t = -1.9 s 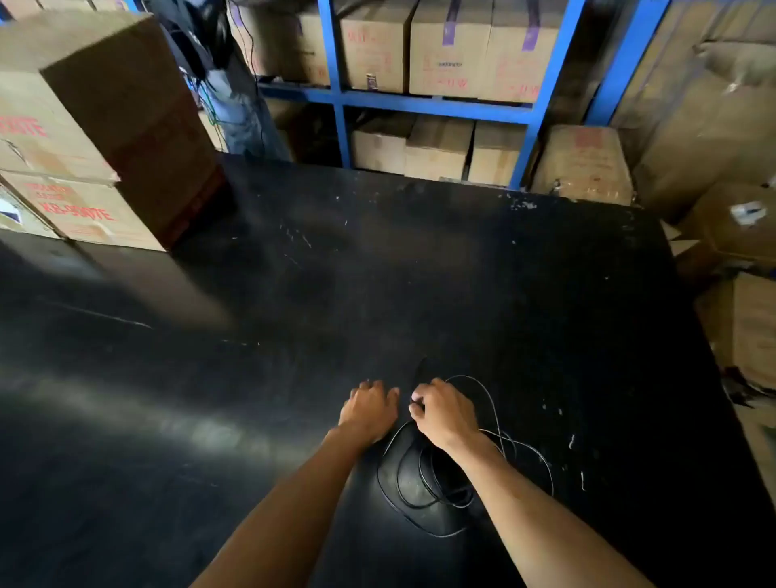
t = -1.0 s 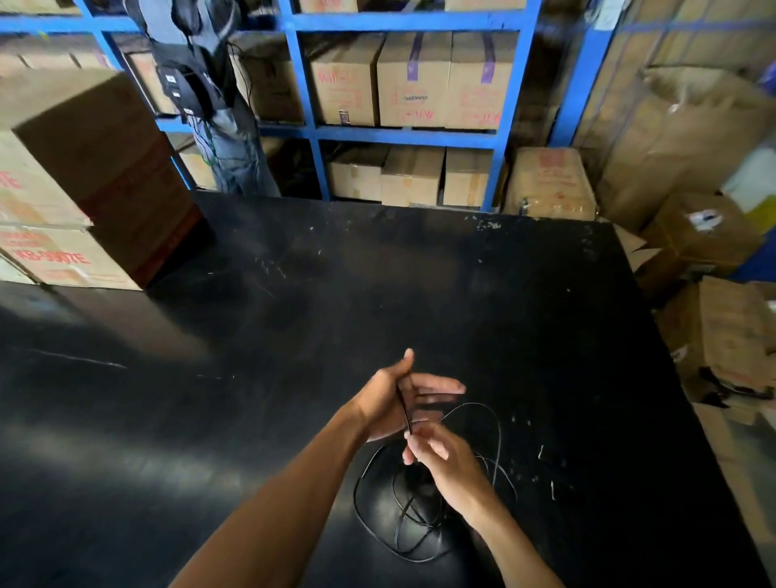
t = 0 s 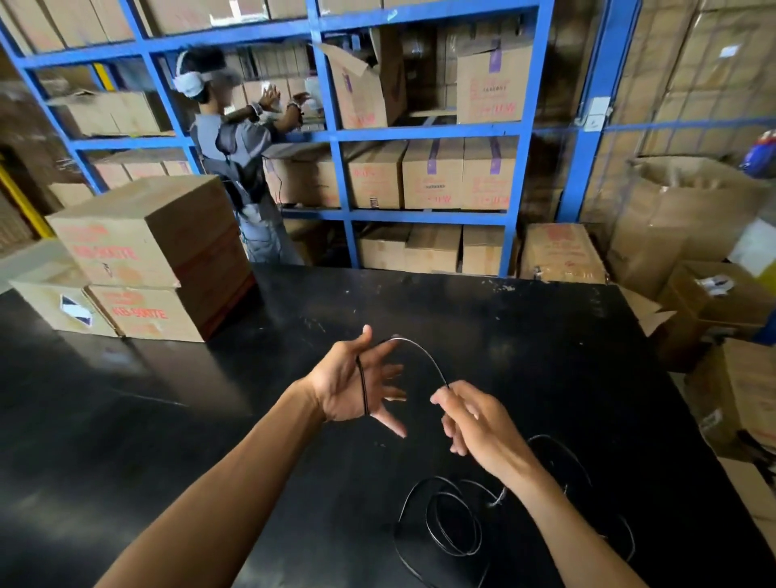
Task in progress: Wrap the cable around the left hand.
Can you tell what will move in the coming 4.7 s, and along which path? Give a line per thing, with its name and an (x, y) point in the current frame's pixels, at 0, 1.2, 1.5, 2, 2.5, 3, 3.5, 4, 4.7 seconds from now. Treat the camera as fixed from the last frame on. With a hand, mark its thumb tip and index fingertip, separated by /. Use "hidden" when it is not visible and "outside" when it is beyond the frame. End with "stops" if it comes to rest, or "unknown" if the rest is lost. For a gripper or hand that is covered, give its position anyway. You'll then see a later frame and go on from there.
thin black cable: (451, 509) (457, 504) (452, 509) (416, 366) (436, 445) (399, 326) (428, 450) (396, 328) (418, 442)
left hand: (379, 329)/(406, 345) (440, 349)/(487, 383) (399, 341)/(437, 359) (401, 293)/(448, 299) (439, 374)/(472, 402) (366, 270)/(402, 262) (434, 363)/(477, 404) (353, 281)/(396, 280) (417, 366)/(457, 406)
right hand: (440, 391)/(435, 412) (456, 392)/(479, 405) (465, 352)/(460, 364) (438, 406)/(446, 431) (467, 296)/(487, 319) (439, 403)/(417, 398) (455, 374)/(469, 366) (442, 410)/(418, 394) (446, 339)/(470, 359)

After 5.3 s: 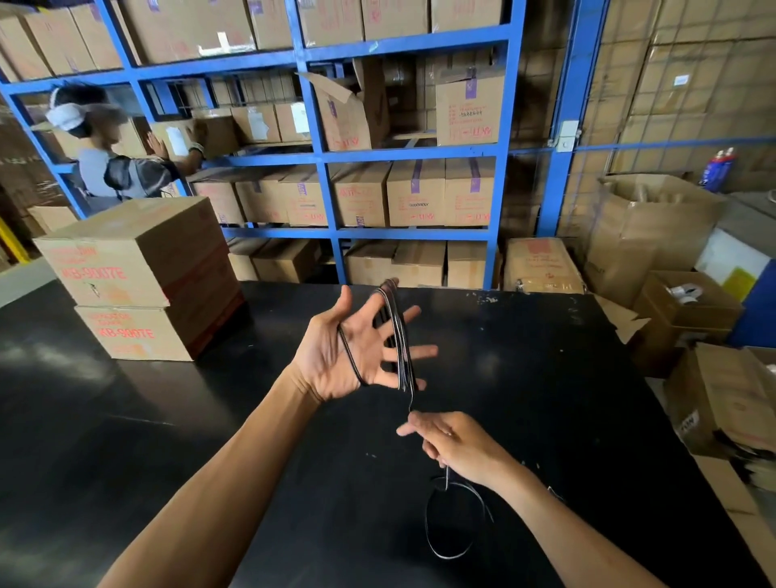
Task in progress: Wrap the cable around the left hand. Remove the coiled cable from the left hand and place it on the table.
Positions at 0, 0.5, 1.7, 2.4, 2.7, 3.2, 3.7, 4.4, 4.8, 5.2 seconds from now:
thin black cable: (400, 339) (400, 453) (386, 382) (423, 433) (419, 406) (427, 385) (429, 398) (431, 372) (460, 391) (462, 422)
left hand: (365, 288)/(415, 291) (402, 378)/(438, 421) (361, 328)/(409, 350) (420, 346)/(472, 390) (397, 341)/(442, 372) (399, 322)/(448, 359) (442, 338)/(455, 409) (464, 443)/(454, 424) (460, 405)/(458, 390) (445, 406)/(452, 414)
right hand: (411, 414)/(398, 433) (428, 377)/(445, 373) (434, 354)/(421, 351) (442, 368)/(442, 375) (440, 347)/(431, 346) (439, 374)/(443, 359) (436, 385)/(435, 388) (442, 386)/(446, 396) (464, 388)/(466, 387) (504, 395)/(510, 386)

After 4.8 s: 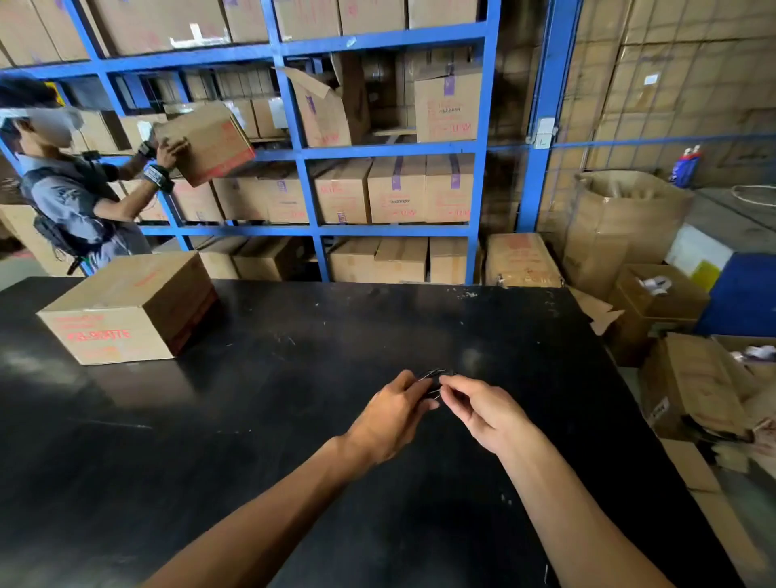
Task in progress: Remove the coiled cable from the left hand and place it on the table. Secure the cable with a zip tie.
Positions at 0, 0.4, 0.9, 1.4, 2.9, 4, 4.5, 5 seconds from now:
thin black cable: (434, 383) (436, 414) (465, 416) (467, 465) (455, 471) (423, 471) (448, 448) (454, 424)
small black-and-white tie: (526, 481) (526, 481) hidden hidden (458, 435) (426, 438) (462, 420) (463, 402)
left hand: (434, 397)/(433, 383) (420, 399)/(427, 406) (449, 389)/(457, 397) (458, 444)/(463, 454) (453, 444)/(449, 457) (425, 427)/(427, 444) (447, 444)/(451, 416) (431, 417)/(439, 416)
right hand: (438, 380)/(439, 379) (476, 385)/(482, 377) (497, 377)/(476, 406) (515, 447)/(506, 456) (466, 435)/(459, 428) (445, 446)/(438, 441) (486, 455)/(465, 418) (456, 459)/(460, 431)

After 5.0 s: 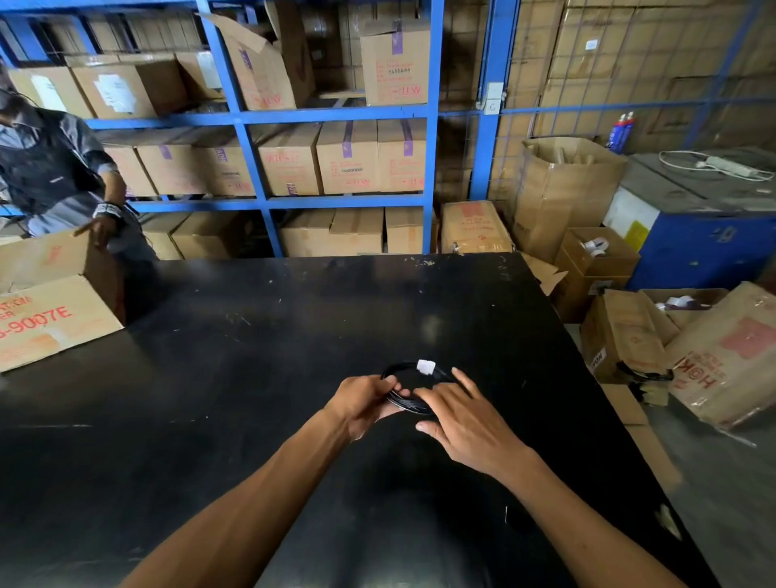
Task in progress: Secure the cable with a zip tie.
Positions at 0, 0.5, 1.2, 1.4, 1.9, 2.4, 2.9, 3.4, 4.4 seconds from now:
thin black cable: (418, 388) (439, 426) (455, 461) (458, 470) (462, 463) (444, 461) (444, 457) (439, 438) (461, 438)
small black-and-white tie: (426, 366) (445, 449) (454, 480) (457, 489) (459, 485) (448, 481) (455, 474) (423, 457) (444, 436)
small black-and-white tie: (506, 514) (506, 514) (506, 513) (506, 513) (464, 412) (443, 429) (452, 426) (460, 422) (484, 436)
left hand: (395, 384)/(403, 382) (427, 398)/(437, 400) (442, 428)/(429, 448) (444, 437)/(437, 457) (452, 425)/(466, 421) (430, 423)/(429, 442) (439, 414)/(438, 436) (427, 444)/(420, 434) (445, 439)/(436, 428)
right hand: (422, 421)/(424, 395) (447, 392)/(451, 416) (509, 513)/(524, 511) (526, 516)/(513, 513) (472, 425)/(460, 424) (452, 422)/(444, 423) (451, 436)/(452, 433) (458, 422)/(467, 409) (489, 440)/(483, 433)

